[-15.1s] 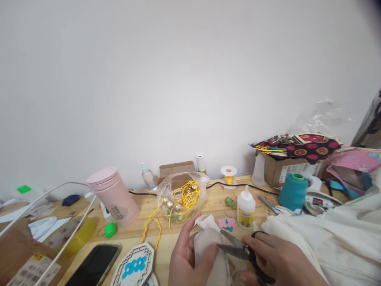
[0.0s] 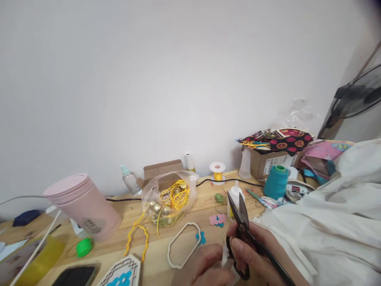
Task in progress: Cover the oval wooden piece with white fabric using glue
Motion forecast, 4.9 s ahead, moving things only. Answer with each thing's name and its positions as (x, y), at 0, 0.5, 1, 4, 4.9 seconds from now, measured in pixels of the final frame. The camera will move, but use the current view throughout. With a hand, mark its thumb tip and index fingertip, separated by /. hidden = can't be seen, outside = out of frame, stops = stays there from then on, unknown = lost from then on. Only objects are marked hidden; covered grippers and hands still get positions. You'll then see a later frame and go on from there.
black scissors: (248, 237) (254, 253) (247, 262) (238, 249) (239, 242)
oval wooden piece covered in white fabric: (225, 262) (221, 271) (220, 275) (214, 272) (212, 278)
right hand: (233, 238)/(230, 239) (236, 261)/(232, 249) (241, 269)/(230, 254) (233, 254)/(225, 240) (251, 236)/(228, 227)

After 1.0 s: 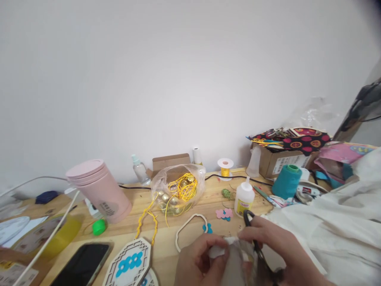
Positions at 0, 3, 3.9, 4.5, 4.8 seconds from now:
black scissors: (258, 253) (249, 240) (248, 235) stops
oval wooden piece covered in white fabric: (231, 262) (224, 259) (222, 264) stops
right hand: (251, 259)/(242, 244) (243, 245)/(236, 231) (260, 230)/(237, 220) stops

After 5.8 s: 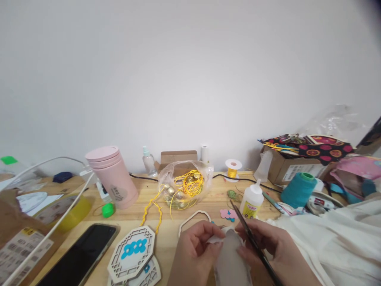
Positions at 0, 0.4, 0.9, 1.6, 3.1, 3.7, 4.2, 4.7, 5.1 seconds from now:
black scissors: (254, 242) (251, 242) (258, 241) (254, 241) (246, 244) (252, 247) (258, 247) (255, 251) (249, 250)
oval wooden piece covered in white fabric: (231, 260) (235, 269) (235, 263) (233, 267) (199, 240) (214, 250) (215, 251) (216, 253) (216, 253)
left hand: (228, 237)/(223, 238) (227, 241)/(232, 242) (223, 233)/(225, 238) (217, 223)/(216, 226) (210, 215)/(211, 225) (227, 227)/(224, 242) (225, 225)/(225, 238) (228, 230)/(228, 243) (229, 233)/(231, 248)
right hand: (237, 248)/(234, 236) (238, 253)/(235, 240) (240, 252)/(239, 236) (234, 252)/(237, 240) (240, 274)/(238, 247) (246, 274)/(244, 261) (251, 257)/(239, 261) (244, 263)/(240, 262) (235, 266)/(240, 262)

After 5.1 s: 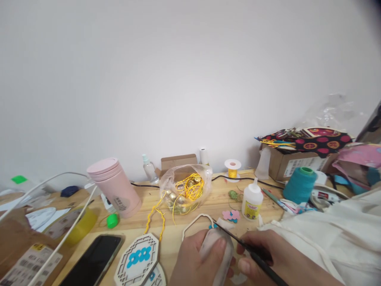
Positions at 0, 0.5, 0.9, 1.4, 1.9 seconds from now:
black scissors: (250, 251) (252, 247) (252, 243) (250, 243) (249, 239)
oval wooden piece covered in white fabric: (217, 257) (210, 252) (207, 248) (211, 252) (213, 252)
left hand: (228, 236)/(231, 250) (218, 227)/(220, 244) (214, 222)/(217, 236) (220, 225)/(221, 237) (220, 226)/(223, 240)
right hand: (237, 269)/(242, 264) (240, 258)/(248, 264) (245, 255)/(251, 259) (244, 260)/(244, 254) (247, 260)/(240, 239)

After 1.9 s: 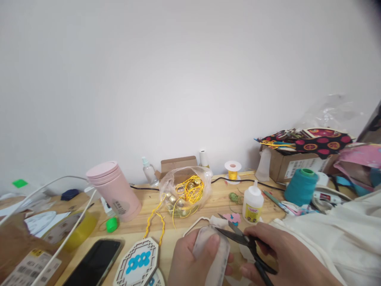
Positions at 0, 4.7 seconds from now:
black scissors: (250, 242) (284, 235)
oval wooden piece covered in white fabric: (213, 257) (230, 265)
left hand: (220, 230)/(223, 244) (235, 244)/(235, 259)
right hand: (248, 264)/(241, 243) (261, 240)/(261, 237)

